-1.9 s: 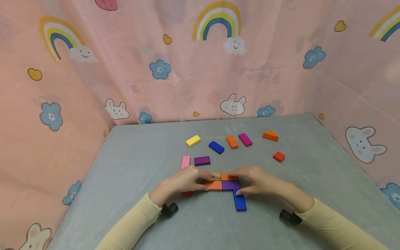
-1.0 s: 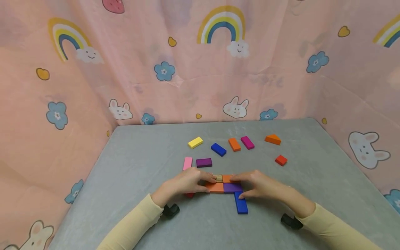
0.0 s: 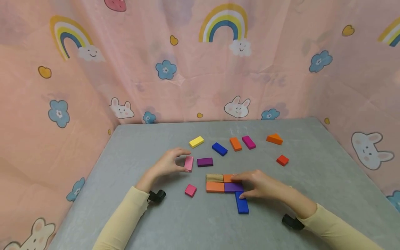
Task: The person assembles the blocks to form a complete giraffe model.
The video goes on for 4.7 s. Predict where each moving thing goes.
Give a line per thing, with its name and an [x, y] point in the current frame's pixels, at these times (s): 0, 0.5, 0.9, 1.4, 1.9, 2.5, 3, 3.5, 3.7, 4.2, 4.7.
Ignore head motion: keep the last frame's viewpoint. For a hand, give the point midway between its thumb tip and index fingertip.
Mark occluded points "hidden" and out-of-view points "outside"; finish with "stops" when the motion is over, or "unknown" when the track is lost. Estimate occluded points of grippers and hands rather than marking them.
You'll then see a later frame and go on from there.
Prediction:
light pink rectangular block: [189, 164] [188, 164] [188, 164] [192, 164] [206, 190] [209, 200] stops
left hand: [196, 162] [194, 163] [194, 163] [197, 164] [210, 189] [213, 199] stops

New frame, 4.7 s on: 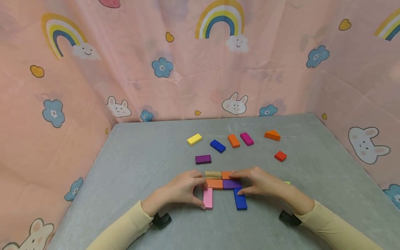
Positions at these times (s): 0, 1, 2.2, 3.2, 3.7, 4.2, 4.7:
dark pink square block: hidden hidden [189, 187] [203, 207] [208, 213] stops
left hand: [211, 198] [212, 198] [193, 186] [204, 205] [209, 211] stops

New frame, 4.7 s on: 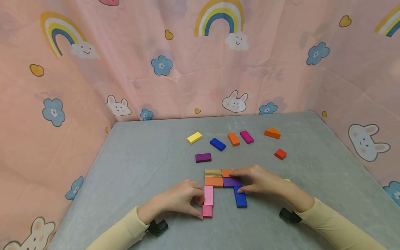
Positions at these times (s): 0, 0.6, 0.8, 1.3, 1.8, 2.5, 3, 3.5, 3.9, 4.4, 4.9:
left hand: [207, 210] [207, 211] [208, 211] [208, 211] [207, 205] [208, 202] [219, 185] unknown

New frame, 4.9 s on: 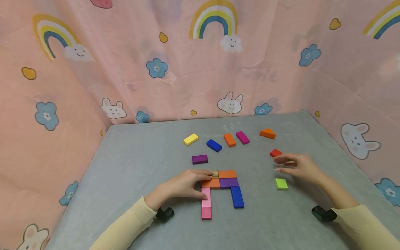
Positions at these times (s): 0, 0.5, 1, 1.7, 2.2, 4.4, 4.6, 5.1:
lime green square block: [281, 184] [281, 183] [281, 184] [265, 184] [247, 194] [244, 214] stops
right hand: [280, 165] [284, 181] [285, 183] [270, 184] [252, 194] [253, 212] stops

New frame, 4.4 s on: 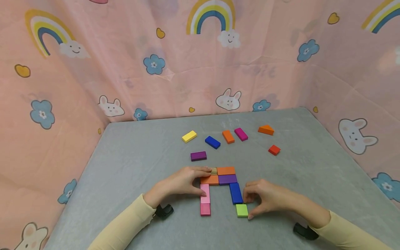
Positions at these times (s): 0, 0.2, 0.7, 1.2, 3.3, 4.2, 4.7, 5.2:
right hand: [252, 208] [252, 209] [251, 207] [247, 208] [248, 205] [249, 205] [246, 172] [245, 143]

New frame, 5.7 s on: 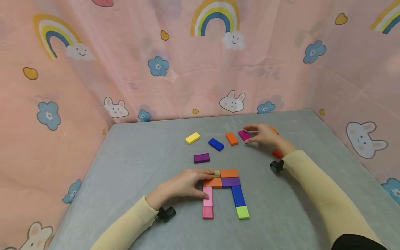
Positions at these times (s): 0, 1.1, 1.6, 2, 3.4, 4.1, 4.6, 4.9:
magenta rectangular block: [244, 136] [246, 137] [246, 138] [251, 151] [246, 174] stops
right hand: [250, 135] [250, 136] [250, 138] [253, 150] [249, 175] [248, 176] [249, 176] [249, 159]

